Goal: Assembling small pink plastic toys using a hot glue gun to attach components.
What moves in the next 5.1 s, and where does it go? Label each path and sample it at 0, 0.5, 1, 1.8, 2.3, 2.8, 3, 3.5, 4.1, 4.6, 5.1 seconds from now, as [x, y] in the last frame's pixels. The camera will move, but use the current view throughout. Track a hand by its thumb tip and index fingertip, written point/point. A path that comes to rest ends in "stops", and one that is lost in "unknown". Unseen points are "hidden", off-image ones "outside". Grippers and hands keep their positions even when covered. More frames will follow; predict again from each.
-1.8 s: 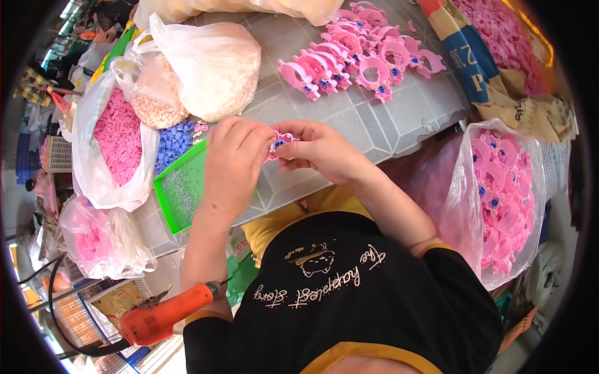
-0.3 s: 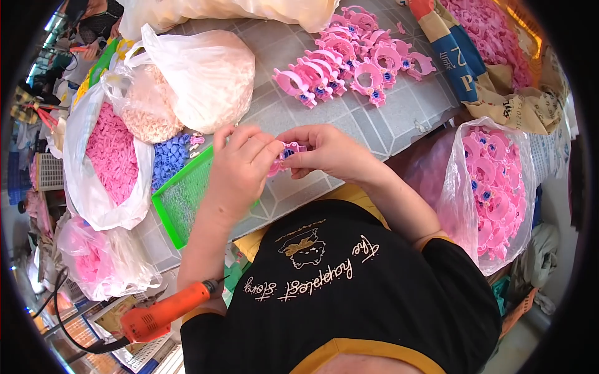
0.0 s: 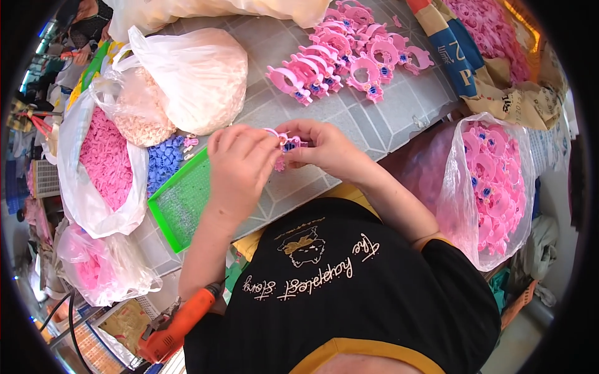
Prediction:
orange electric screwdriver: [178, 325] [178, 325] [178, 325] [178, 325] [178, 325] [178, 325] [178, 325] [130, 265] [159, 221] [164, 233] [202, 210]
pink ring-shaped plastic toy: [281, 142] [307, 135] [286, 154] [277, 160] [276, 162] [275, 148] [278, 159] [275, 158] [265, 163] stops
small pink plastic piece: [279, 165] [278, 164] [240, 123] [275, 163] [275, 167] hidden hidden hidden hidden hidden hidden
left hand: [271, 152]/[273, 140] [265, 160]/[271, 152] [238, 129]/[234, 121] [269, 170]/[273, 157] [270, 175]/[274, 161] [106, 229]/[141, 204] [123, 298]/[118, 261] [154, 269]/[138, 232] [202, 193]/[187, 184] [208, 202]/[190, 191] [253, 185]/[237, 168]
right hand: [286, 154]/[275, 135] [328, 128]/[313, 119] [307, 158]/[301, 139] [302, 182]/[283, 172] [301, 178]/[285, 171] [288, 152]/[289, 147] [298, 156]/[303, 146] [273, 145]/[276, 130] [267, 145]/[270, 138] stops

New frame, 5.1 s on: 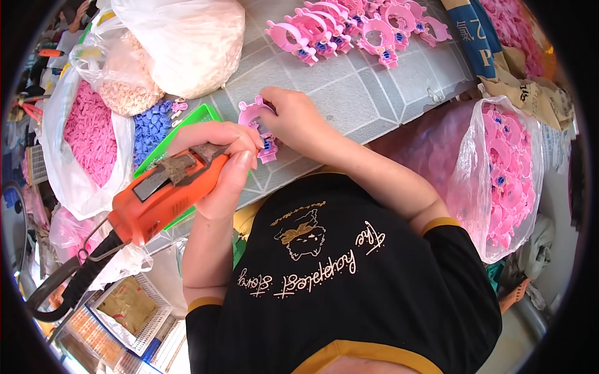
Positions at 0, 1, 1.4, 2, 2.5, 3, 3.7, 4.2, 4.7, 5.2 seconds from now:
orange electric screwdriver: [171, 187] [136, 217] [141, 184] [135, 195] [132, 199] [128, 233] [128, 219] [129, 229] [136, 221] [157, 193]
pink ring-shaped plastic toy: [257, 126] [404, 81] [545, 210] [539, 220] [531, 207] hidden hidden hidden hidden hidden
pink ring-shaped plastic toy: [379, 42] [379, 42] [379, 42] [379, 42] [379, 42] [379, 42] [346, 93] [255, 126] stops
left hand: [244, 153]/[224, 131] [157, 166]/[136, 146] [177, 149]/[160, 126] [172, 155]/[154, 134] [171, 158]/[151, 138] [172, 182]/[149, 159] [177, 178]/[157, 170] [175, 184]/[156, 172] [202, 171]/[186, 153] [222, 154]/[206, 139]
right hand: [261, 108]/[265, 102] [413, 80]/[402, 67] [548, 194]/[552, 164] [553, 208]/[554, 192] [545, 196]/[545, 180] [454, 56]/[453, 35] [353, 71]/[360, 65] [266, 104]/[265, 88] [256, 109]/[256, 98] [256, 109]/[256, 98]

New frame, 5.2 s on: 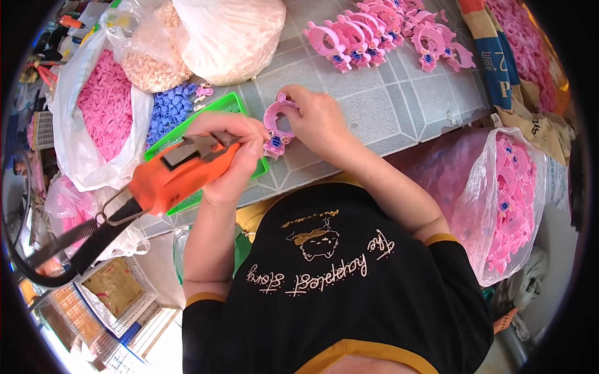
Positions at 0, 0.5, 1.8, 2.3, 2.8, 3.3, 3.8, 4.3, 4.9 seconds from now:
orange electric screwdriver: [187, 170] [152, 193] [164, 203] [209, 167] [157, 196] [159, 165] [162, 169] [151, 208] [139, 186]
pink ring-shaped plastic toy: [279, 124] [280, 125] [274, 132] [276, 127] [273, 130] [513, 181] hidden hidden hidden
pink ring-shaped plastic toy: [327, 45] [327, 45] [327, 45] [327, 45] [327, 45] [327, 45] [327, 45] [318, 64] [307, 91]
left hand: [254, 143]/[241, 125] [223, 144]/[198, 126] [240, 159]/[215, 138] [281, 144]/[269, 130] [235, 160]/[216, 122] [199, 140]/[187, 121] [211, 142]/[197, 119] [205, 175]/[185, 153] [181, 159]/[166, 144]
right hand: [284, 106]/[285, 95] [283, 107]/[284, 96] [276, 111]/[271, 102] [274, 113]/[272, 106] [277, 112]/[273, 102] [526, 182]/[534, 174] [532, 172]/[552, 171] [316, 42]/[319, 30] [308, 72]/[315, 65]

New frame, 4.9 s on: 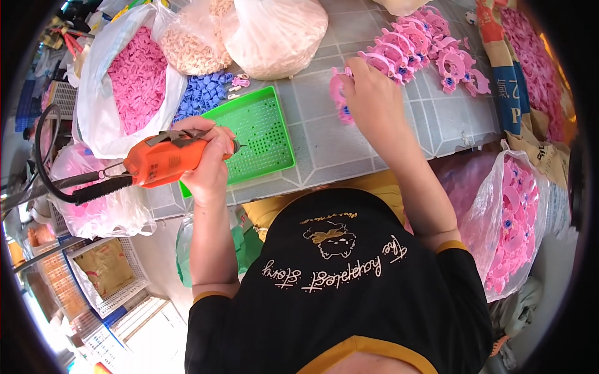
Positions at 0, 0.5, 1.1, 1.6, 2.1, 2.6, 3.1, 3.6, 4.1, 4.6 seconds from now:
orange electric screwdriver: [168, 157] [163, 169] [217, 142] [224, 132] [205, 153] [202, 164] [234, 140] [263, 134] [231, 145] [273, 136]
pink ring-shaped plastic toy: [341, 95] [311, 121] [310, 121] [309, 123] [309, 123] [309, 123] [309, 123] [312, 109] [442, 132] [532, 256]
left hand: [217, 137]/[205, 120] [218, 136]/[201, 121] [285, 125]/[273, 102] [294, 119]/[283, 98] [265, 136]/[253, 116] [268, 139]/[255, 119] [309, 131]/[303, 102] [331, 132]/[324, 112] [242, 131]/[235, 114] [242, 119]/[252, 127]
right hand: [344, 79]/[350, 73] [321, 104]/[322, 91] [319, 106]/[318, 95] [316, 106]/[317, 95] [316, 106]/[317, 95] [316, 105]/[317, 96] [317, 106]/[314, 96] [313, 107]/[313, 99] [457, 134]/[463, 118] [538, 255]/[537, 260]

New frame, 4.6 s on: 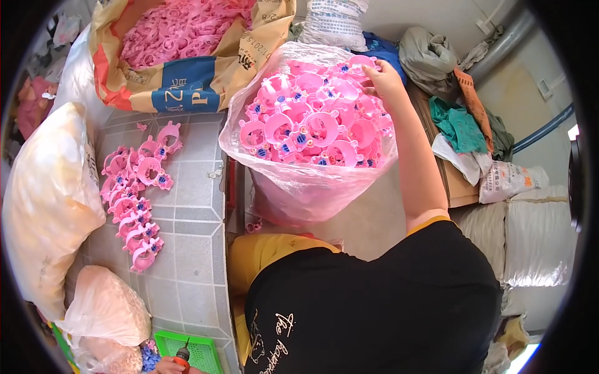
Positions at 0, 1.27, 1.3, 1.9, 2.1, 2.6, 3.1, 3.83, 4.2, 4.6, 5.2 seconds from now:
orange electric screwdriver: [180, 363] outside outside outside outside outside outside outside outside outside [166, 367]
pink ring-shaped plastic toy: [146, 254] [140, 261] [141, 258] [181, 307] [185, 311] [182, 313] [183, 312] [184, 311] [184, 312] [184, 314] [174, 307]
left hand: outside/[172, 373] outside outside outside outside outside [169, 354]/[156, 356] [169, 366]/[157, 370] [170, 365]/[158, 369] [168, 369]/[154, 372] [173, 332]/[162, 334]
right hand: [361, 63]/[369, 60] [141, 256]/[127, 252] [141, 254]/[128, 250] [169, 298]/[162, 291] [171, 305]/[163, 298] [171, 304]/[163, 299] [172, 302]/[163, 299] [172, 303]/[163, 299] [172, 304]/[164, 300] [170, 305]/[163, 301] [172, 306]/[165, 305]

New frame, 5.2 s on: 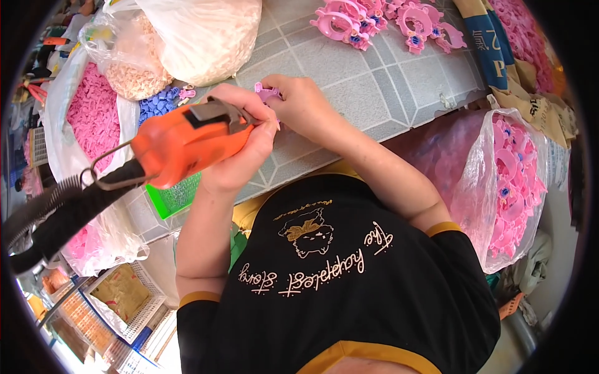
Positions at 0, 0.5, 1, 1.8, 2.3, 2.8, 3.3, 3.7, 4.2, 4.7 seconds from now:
orange electric screwdriver: [194, 140] [138, 195] [144, 186] [134, 209] [143, 217] [132, 238] [153, 181] [162, 173] [140, 200] [117, 232]
pink ring-shaped plastic toy: [269, 101] [322, 105] hidden hidden hidden hidden hidden hidden hidden hidden
pink ring-shaped plastic toy: [339, 26] [339, 26] [339, 26] [328, 39] [271, 113] [272, 113] [268, 115] [268, 116] [268, 115] [262, 107]
left hand: [269, 126]/[257, 112] [166, 163]/[149, 144] [190, 151]/[172, 130] [174, 176]/[153, 167] [184, 182]/[164, 173] [177, 189]/[153, 180] [217, 139]/[198, 119] [228, 133]/[211, 114] [206, 153]/[182, 129] [170, 189]/[143, 166]
right hand: [272, 99]/[263, 89] [349, 93]/[349, 67] [522, 154]/[535, 153] [328, 33]/[330, 23] [277, 94]/[276, 81] [277, 95]/[275, 82] [275, 96]/[274, 87] [274, 95]/[274, 88] [274, 97]/[272, 84] [252, 149]/[236, 134]

